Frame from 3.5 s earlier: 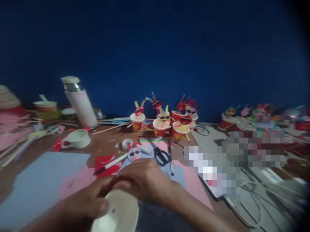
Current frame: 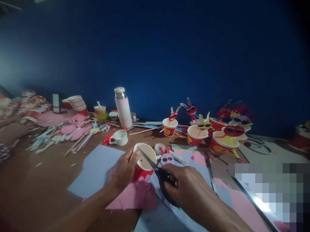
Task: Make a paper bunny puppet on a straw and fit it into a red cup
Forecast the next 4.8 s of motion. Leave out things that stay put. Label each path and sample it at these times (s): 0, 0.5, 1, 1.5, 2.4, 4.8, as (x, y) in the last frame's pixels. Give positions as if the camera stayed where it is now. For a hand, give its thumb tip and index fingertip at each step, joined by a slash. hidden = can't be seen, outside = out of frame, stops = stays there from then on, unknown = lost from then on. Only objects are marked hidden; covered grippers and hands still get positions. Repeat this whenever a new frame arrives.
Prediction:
black-handled scissors: (160, 173) (158, 173) (161, 175) (154, 176) (157, 173) (157, 173)
left hand: (137, 150)/(141, 157) (137, 150)/(141, 157) (136, 151)/(140, 154) (135, 150)/(139, 153) (134, 150)/(137, 153) (132, 150)/(134, 149)
right hand: (168, 180)/(160, 176) (167, 182)/(155, 173) (158, 178)/(151, 171) (157, 183)/(149, 175) (153, 178)/(148, 173) (156, 179)/(148, 171)

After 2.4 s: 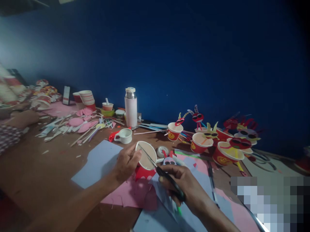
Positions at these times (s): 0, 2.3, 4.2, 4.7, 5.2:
black-handled scissors: (163, 174) (159, 174) (156, 171) (149, 162) (159, 175)
left hand: (140, 149)/(143, 152) (138, 149)/(139, 148) unknown
right hand: (158, 178)/(153, 174) (159, 180)/(152, 171) (155, 179)/(149, 170) (152, 186)/(154, 173) (156, 180)/(149, 165)

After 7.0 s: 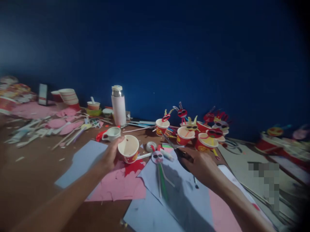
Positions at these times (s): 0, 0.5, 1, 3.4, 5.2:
red paper cup: hidden (131, 150) hidden (149, 174) (132, 158)
black-handled scissors: (180, 152) (188, 169) (184, 169) (187, 170) (187, 170)
right hand: (183, 158)/(177, 151) (194, 173)/(191, 172) (191, 174)/(189, 174) (157, 160)/(150, 161) (162, 163)/(168, 169)

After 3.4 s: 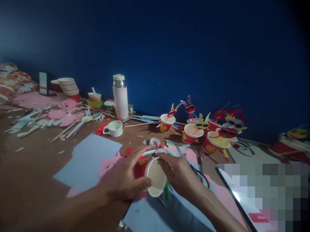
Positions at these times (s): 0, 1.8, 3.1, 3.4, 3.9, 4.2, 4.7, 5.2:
red paper cup: (152, 175) (134, 155) hidden (143, 174) (146, 177) (145, 179) (147, 176) (146, 175)
paper bunny puppet on green straw: (161, 151) (161, 157) (169, 153) (155, 157) (147, 157) (141, 156) (151, 151) (154, 155)
right hand: (161, 160)/(153, 160) (165, 162)/(171, 168) (158, 164)/(158, 164) (151, 166)/(148, 166) (149, 166)/(149, 170) (148, 167)/(145, 167) (157, 165)/(154, 161) (157, 162)/(159, 164)

